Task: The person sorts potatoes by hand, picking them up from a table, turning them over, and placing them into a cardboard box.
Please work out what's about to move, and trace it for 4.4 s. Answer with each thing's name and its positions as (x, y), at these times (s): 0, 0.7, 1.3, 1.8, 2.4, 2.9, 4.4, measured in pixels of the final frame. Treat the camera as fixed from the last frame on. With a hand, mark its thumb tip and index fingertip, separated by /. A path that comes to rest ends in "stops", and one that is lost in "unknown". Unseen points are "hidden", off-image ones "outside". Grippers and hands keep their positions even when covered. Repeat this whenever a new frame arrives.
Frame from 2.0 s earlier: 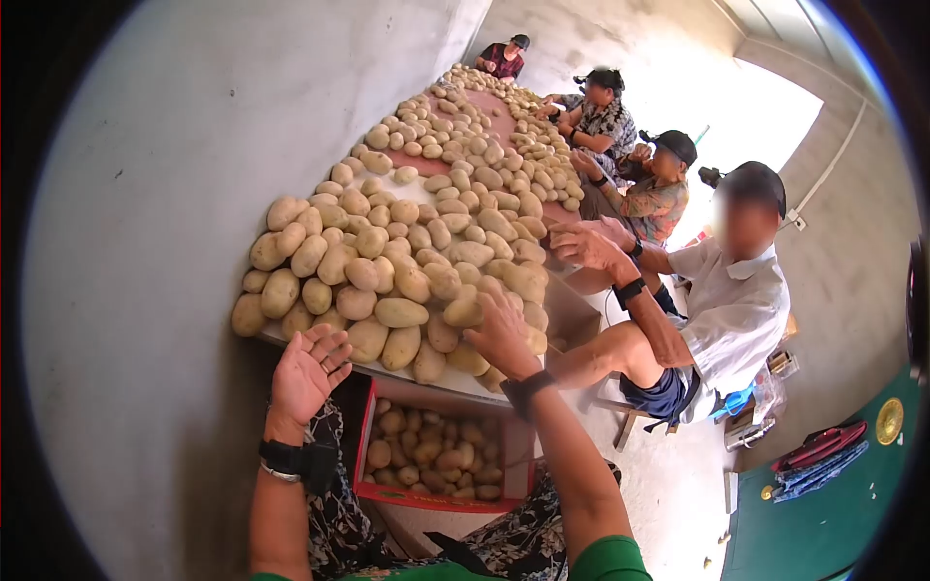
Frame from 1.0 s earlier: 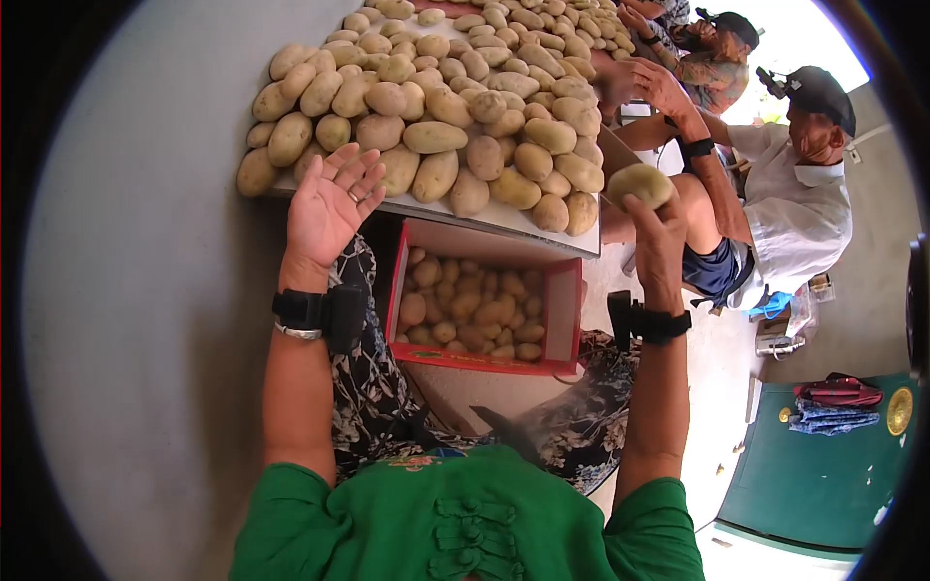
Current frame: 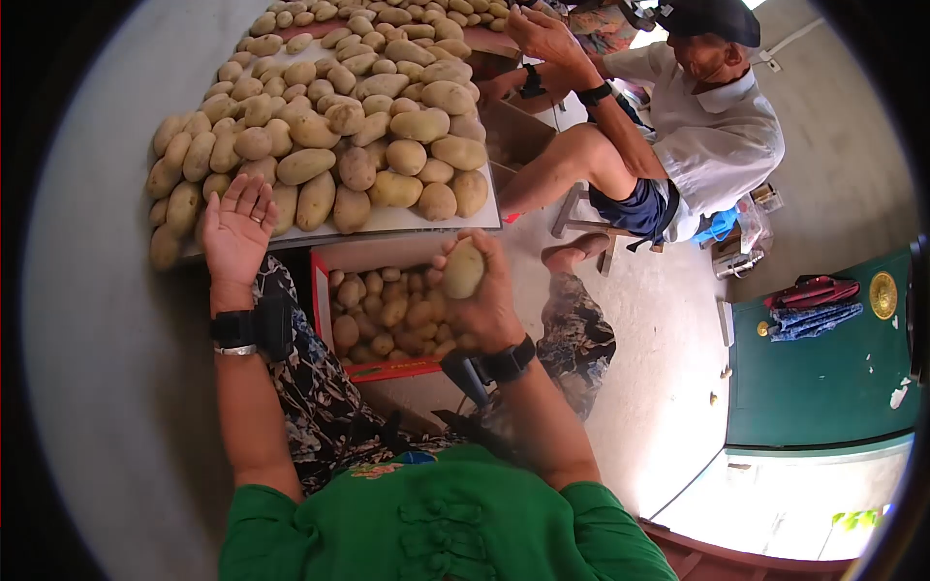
greenish oval potato: (464, 270) (467, 280) (562, 288) (485, 285) hidden hidden hidden
left hand: (213, 194)/(244, 176) (221, 185)/(260, 167) (244, 177)/(259, 169) (277, 156)/(270, 141) (263, 141)/(253, 118) (297, 180)/(285, 137) (240, 135)/(231, 119)
right hand: (481, 231)/(467, 233) (483, 243)/(466, 247) (601, 261)/(577, 262) (513, 270)/(493, 265) (378, 141)/(387, 109) (353, 131)/(342, 110) (407, 257)/(403, 244)

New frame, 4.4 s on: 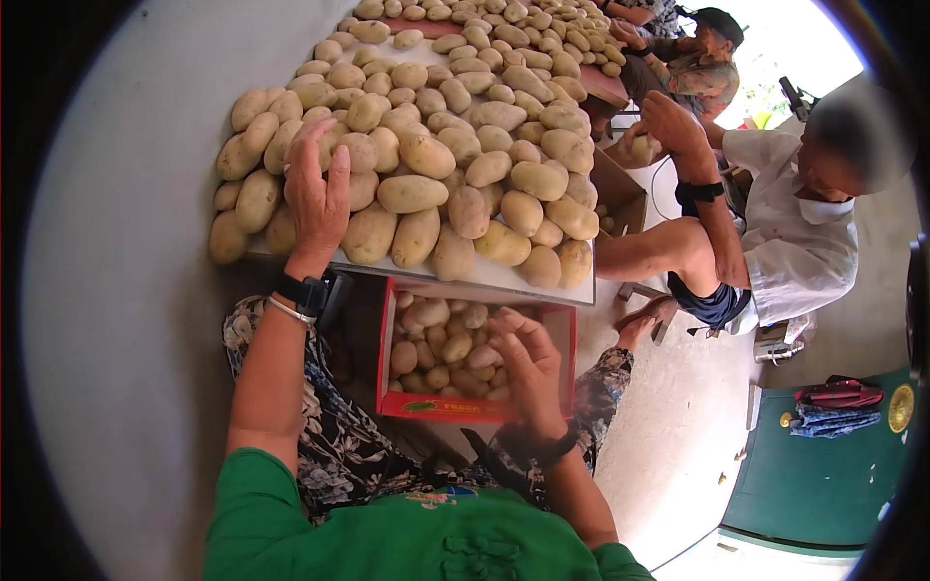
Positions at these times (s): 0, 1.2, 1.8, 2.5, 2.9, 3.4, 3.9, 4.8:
yellow oval potato: (538, 180) (617, 214) (502, 388) hidden hidden hidden hidden hidden
long greenish potato: (413, 193) (413, 193) (413, 193) (413, 193) (425, 195) (423, 195) (424, 184) (440, 362)
left hand: (344, 148)/(335, 123) (357, 145)/(349, 119) (351, 147)/(346, 123) (409, 190)/(407, 168) (418, 213)/(432, 177) (423, 210)/(432, 178) (426, 201)/(425, 170) (468, 308)/(479, 287)
right hand: (510, 334)/(506, 317) (618, 221)/(624, 183) (510, 363)/(500, 358) (530, 350)/(520, 334) (623, 336)/(618, 323) (597, 262)/(575, 278) (595, 252)/(578, 267) (595, 251)/(584, 266)

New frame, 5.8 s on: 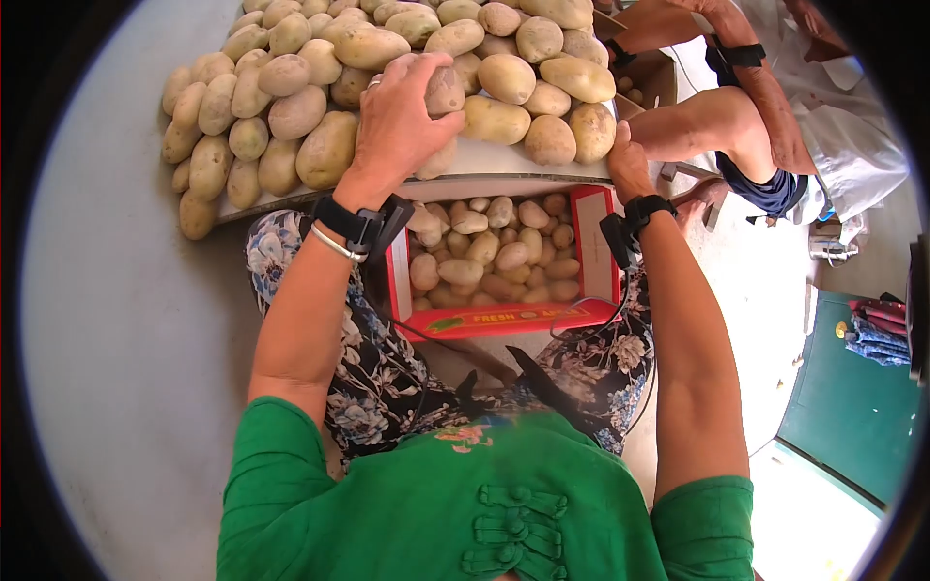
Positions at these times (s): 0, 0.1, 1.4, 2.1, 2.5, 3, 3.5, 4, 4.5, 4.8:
pinkish-brown potato: (440, 92) (420, 72) hidden hidden hidden hidden hidden hidden hidden hidden
smooth round yellow potato: (506, 78) (506, 78) (506, 78) (506, 78) (506, 78) (507, 82) (624, 118) (547, 275) hidden hidden
left hand: (454, 105)/(448, 57) (426, 75)/(427, 44) (433, 201)/(446, 185) (432, 183)/(426, 112) (440, 174)/(423, 112) (434, 170)/(435, 111) (442, 171)/(440, 113) (430, 137)/(410, 80) (345, 101)/(336, 71) (269, 98)/(267, 81)
right hand: (621, 118)/(611, 147) (623, 119)/(613, 148) (625, 122)/(617, 145) (623, 122)/(612, 149) (654, 110)/(658, 96) (491, 95)/(499, 71) (653, 104)/(630, 65) (575, 245)/(551, 243) (498, 253)/(486, 239) (555, 213)/(541, 217)

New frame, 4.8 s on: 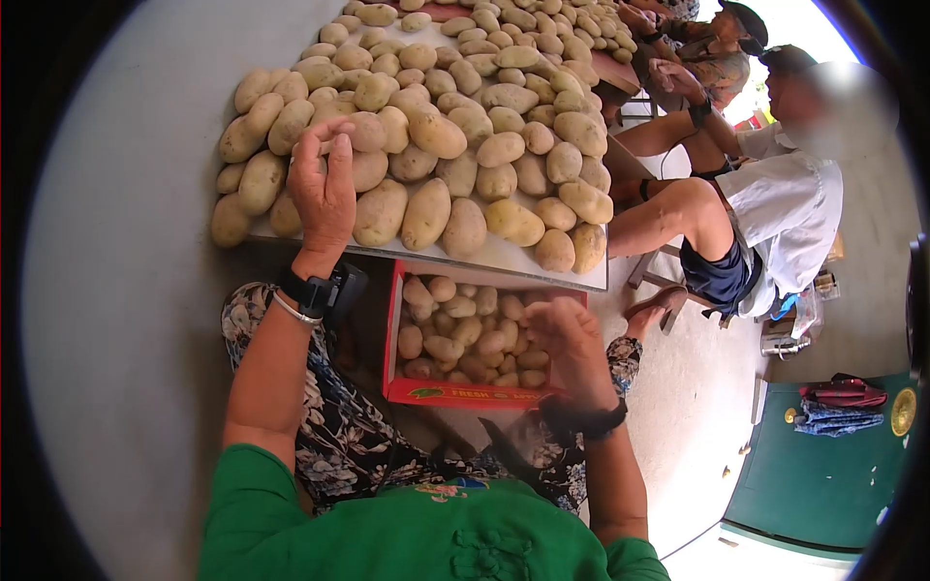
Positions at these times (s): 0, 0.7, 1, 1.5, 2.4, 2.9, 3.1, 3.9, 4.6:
oblong tan potato: (437, 134) (432, 131) (441, 124) (603, 353) hidden hidden hidden hidden hidden
round pinkish potato: (365, 131) (365, 131) (365, 131) (365, 131) (360, 131) (360, 126) (377, 170) hidden hidden
left hand: (345, 138)/(345, 121) (379, 163)/(371, 112) (373, 151)/(381, 110) (380, 155)/(383, 108) (370, 153)/(373, 109) (376, 130)/(360, 96) (383, 163)/(381, 144) (503, 295)/(507, 286) (460, 248)/(463, 192)
right hand: (556, 306)/(543, 307) (440, 143)/(445, 112) (442, 149)/(450, 125) (625, 336)/(606, 327) (594, 268)/(598, 253) (605, 237)/(588, 247) stops

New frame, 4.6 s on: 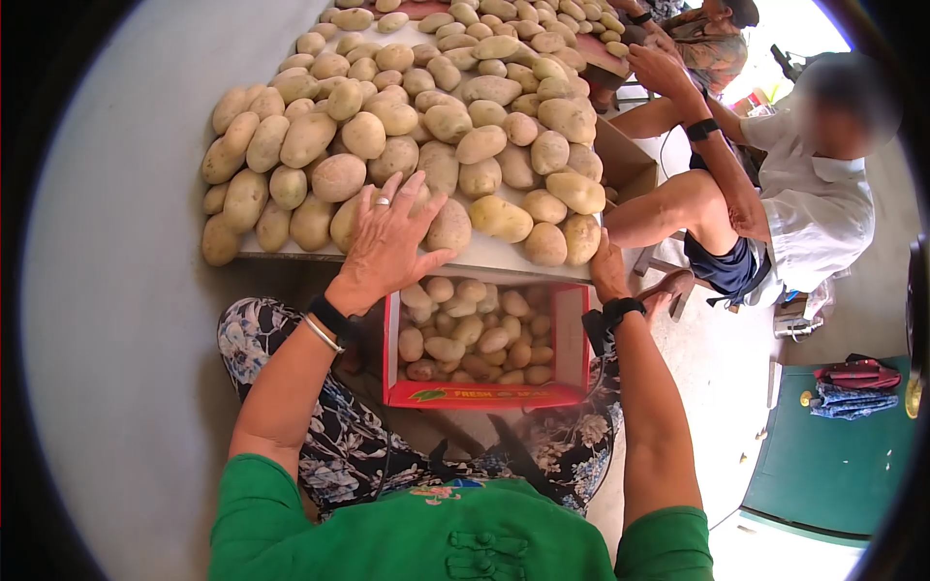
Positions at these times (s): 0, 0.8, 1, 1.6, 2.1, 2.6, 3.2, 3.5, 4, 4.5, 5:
oblong yellow potato: (575, 192) (568, 188) (567, 186) (615, 350) hidden hidden hidden hidden hidden hidden hidden
pale speckled potato: (549, 153) (549, 153) (549, 153) (549, 153) (549, 153) (549, 153) (555, 148) (576, 288) hidden hidden hidden
small pinkish potato: (520, 128) (520, 128) (520, 128) (520, 128) (520, 128) (520, 128) (520, 128) (520, 128) (520, 128) (519, 130) (619, 230)
left hand: (445, 252)/(443, 194) (449, 248)/(435, 199) (449, 249)/(439, 198) (423, 195)/(417, 155) (363, 150)/(356, 120) (330, 148)/(327, 118) (335, 144)/(338, 112) (332, 147)/(333, 116) (327, 150)/(325, 120) (317, 149)/(325, 114) (313, 146)/(316, 116)
right hand: (604, 228)/(591, 240) (566, 197)/(571, 166) (567, 199)/(567, 169) (634, 326)/(616, 316) (587, 342)/(576, 336) (556, 157)/(578, 127) (541, 160)/(565, 130) (560, 302)/(566, 258) (528, 276)/(520, 255) (516, 149)/(501, 116) (629, 217)/(624, 193)

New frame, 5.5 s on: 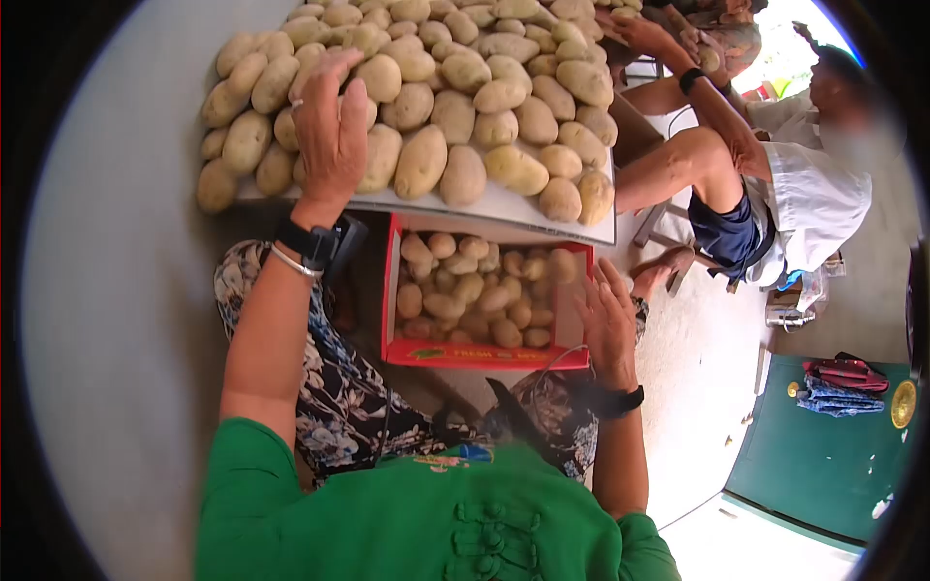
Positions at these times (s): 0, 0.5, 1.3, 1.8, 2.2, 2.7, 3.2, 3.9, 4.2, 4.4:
pale oval potato: (500, 96) (500, 96) (514, 91) (553, 167) hidden hidden hidden hidden hidden hidden
mottled yellowish potato: (465, 71) (465, 71) (465, 71) (465, 71) (465, 71) (465, 71) (508, 90) (562, 298) hidden hidden
left hand: (361, 84)/(361, 56) (377, 86)/(376, 58) (516, 106)/(539, 91) (552, 196)/(565, 172) (491, 341)/(507, 323) (471, 88)/(497, 61) (517, 114)/(519, 91) (562, 297)/(572, 270) (398, 58)/(403, 14) (380, 49)/(376, 11)
right hand: (614, 281)/(602, 260) (607, 204)/(595, 207) (614, 188)/(597, 201) (600, 195)/(596, 193) (614, 187)/(595, 206) (607, 193)/(604, 192) (611, 188)/(591, 203) (618, 186)/(601, 207) stops

